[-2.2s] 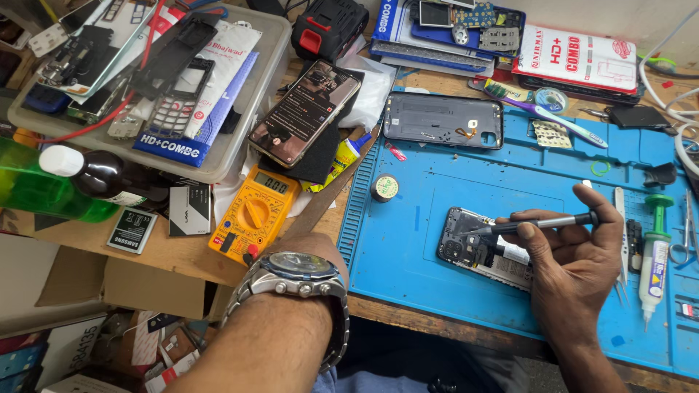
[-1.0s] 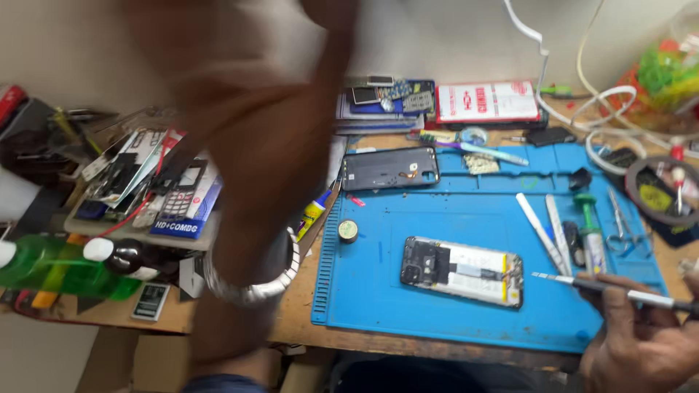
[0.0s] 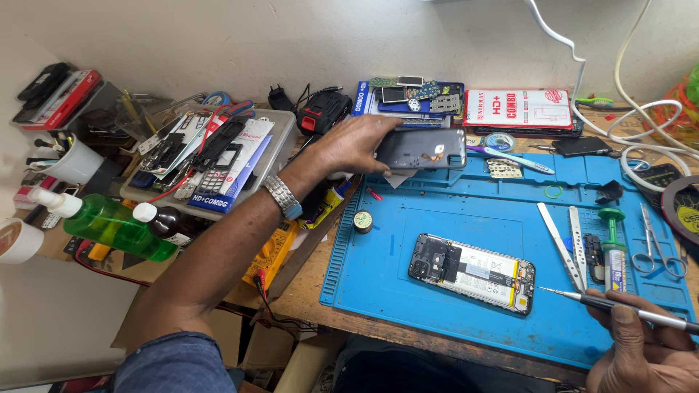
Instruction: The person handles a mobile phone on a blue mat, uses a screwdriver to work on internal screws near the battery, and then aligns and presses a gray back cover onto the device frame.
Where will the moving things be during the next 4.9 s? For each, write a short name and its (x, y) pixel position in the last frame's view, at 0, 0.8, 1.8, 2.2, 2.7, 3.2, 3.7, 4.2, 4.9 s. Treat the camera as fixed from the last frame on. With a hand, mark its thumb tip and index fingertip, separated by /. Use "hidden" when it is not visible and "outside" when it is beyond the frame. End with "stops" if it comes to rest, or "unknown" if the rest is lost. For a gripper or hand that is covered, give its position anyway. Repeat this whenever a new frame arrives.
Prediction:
opened smartphone with exposed battery: (472, 273) (472, 273) (472, 273) (472, 273) (472, 273) (472, 273) (467, 259) (469, 257) (462, 261)
precision screwdriver: (623, 309) outside outside (545, 209) (472, 213) stops
gray phone back cover: (421, 150) (427, 161) (408, 161) stops
small black phone speaker module: (594, 257) (594, 257) (597, 233) (450, 139) (432, 172) (420, 169) hidden hidden (485, 250)
left hand: (387, 179)/(398, 122) (395, 190)/(415, 134) (601, 225)/(609, 215) (434, 140)/(436, 127) (423, 171)/(423, 158) (412, 160)/(412, 154) (439, 235)/(463, 228) (425, 234)/(447, 235) (455, 200)/(460, 178)
right hand: (621, 303)/(619, 309) outside outside (544, 204)/(581, 184) (474, 218)/(484, 213) (474, 295)/(481, 257) (417, 308)/(440, 257) (415, 312)/(442, 262) (486, 268)/(494, 241)

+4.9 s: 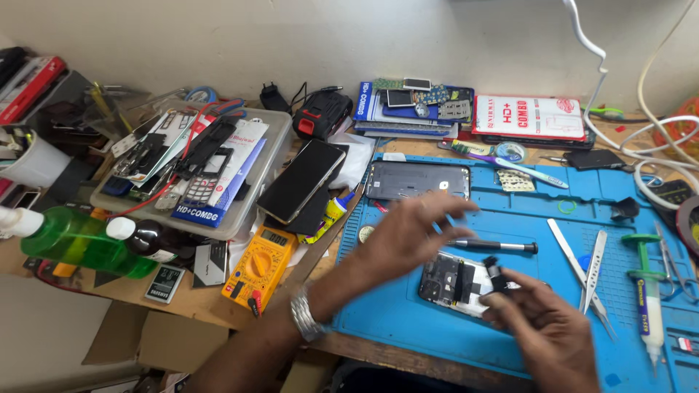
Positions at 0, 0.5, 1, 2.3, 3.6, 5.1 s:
opened smartphone with exposed battery: (470, 287) (490, 297) (487, 290) (475, 279) (475, 281) (575, 298)
small black phone speaker module: (496, 277) (569, 272) (553, 286) (532, 296) (532, 304) (532, 304)
left hand: (469, 231)/(475, 208) (486, 308)/(500, 278) (488, 327)/(508, 296) (505, 333)/(524, 313) (507, 325)/(533, 277) (583, 288)/(587, 264)
right hand: (497, 296)/(502, 266) (567, 288)/(576, 249) (556, 299)/(559, 257) (540, 307)/(540, 277) (589, 304)/(581, 279) (594, 297)/(611, 276)

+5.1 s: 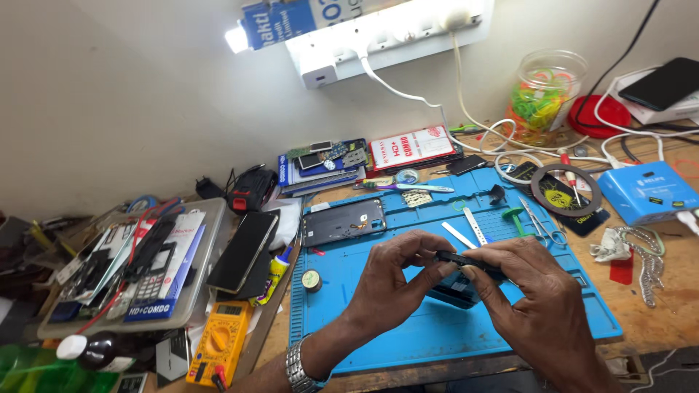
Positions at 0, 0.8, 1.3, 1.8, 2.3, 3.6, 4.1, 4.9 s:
opened smartphone with exposed battery: (459, 278) (445, 275) (419, 300) (413, 301) (408, 303) (406, 297) (402, 296) (396, 292)
precision screwdriver: (404, 251) (404, 251) (404, 251) (404, 251) (418, 240) (507, 319) (546, 319) (491, 273)
left hand: (454, 268)/(453, 249) (439, 241)/(442, 226) (461, 276)/(466, 271) (465, 328)/(454, 276) (412, 311)/(407, 278) (441, 342)/(435, 305) (446, 347)/(440, 302) (427, 331)/(426, 293)
right hand: (467, 273)/(471, 252) (468, 251)/(468, 234) (505, 247)/(505, 232) (413, 249)/(407, 235) (427, 253)/(419, 240) (513, 328)/(508, 309) (544, 327)/(543, 308) (475, 278)/(511, 234)

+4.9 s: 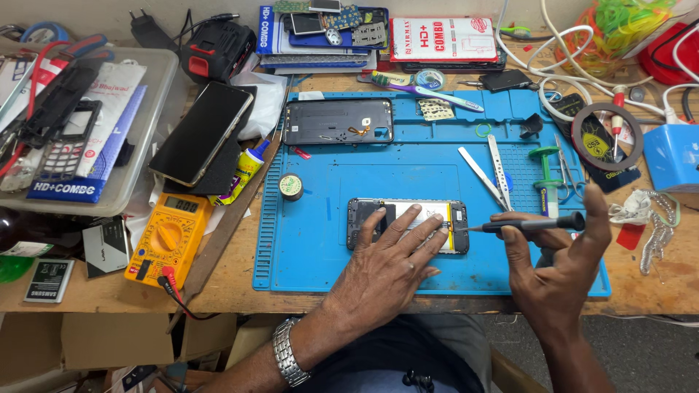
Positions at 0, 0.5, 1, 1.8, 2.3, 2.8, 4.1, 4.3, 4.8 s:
precision screwdriver: (524, 225) (507, 227) (486, 218) (487, 219) (491, 217) (492, 221) (480, 168) (423, 115) (364, 97)
left hand: (437, 273)/(443, 234) (438, 277)/(441, 234) (433, 274)/(436, 231) (362, 253)/(354, 205) (388, 274)/(387, 243) (370, 271)/(365, 234) (376, 279)/(379, 241) (373, 279)/(372, 239) (371, 277)/(367, 237)
right hand: (511, 229)/(582, 190) (494, 233)/(543, 199) (478, 229)/(502, 186) (485, 221)/(500, 180) (487, 229)/(501, 177) (481, 227)/(502, 180) (467, 170)/(519, 127) (417, 119)/(447, 63) (363, 104)/(371, 49)

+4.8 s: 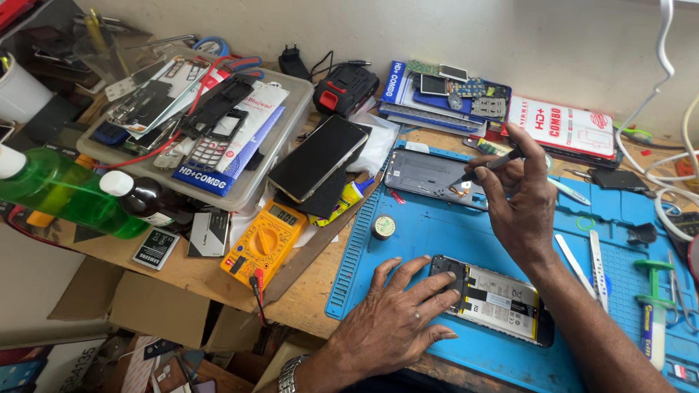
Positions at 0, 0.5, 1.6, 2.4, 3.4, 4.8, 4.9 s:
precision screwdriver: (489, 166) (493, 169) (644, 329) (637, 322) (602, 308) (629, 297) (630, 270)
right hand: (482, 171)/(511, 127) (488, 170)/(522, 127) (641, 320)/outside (633, 316)/outside (605, 308)/(646, 281) (605, 293)/(665, 265) (603, 265)/(668, 241)

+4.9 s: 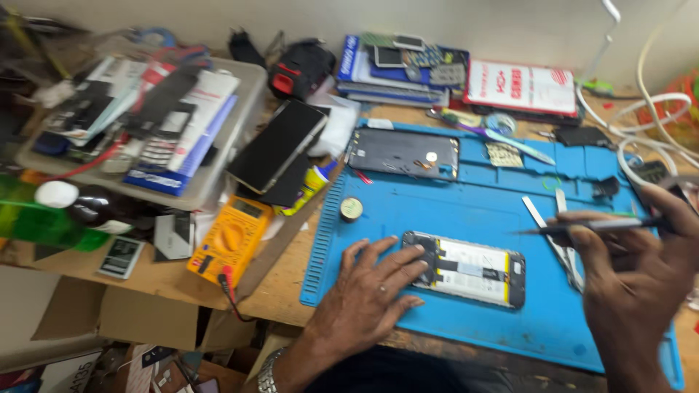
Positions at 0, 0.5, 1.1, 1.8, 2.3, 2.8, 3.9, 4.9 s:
precision screwdriver: (592, 226) (440, 139) (493, 150) (610, 308) (603, 305) (609, 307) (593, 318) (572, 310)
right hand: (567, 224)/(627, 192) (437, 142)/(454, 99) (488, 155)/(528, 117) (611, 302)/(668, 291) (605, 299)/(661, 289) (609, 301)/(665, 291) (574, 316)/(635, 300) (570, 313)/(597, 279)

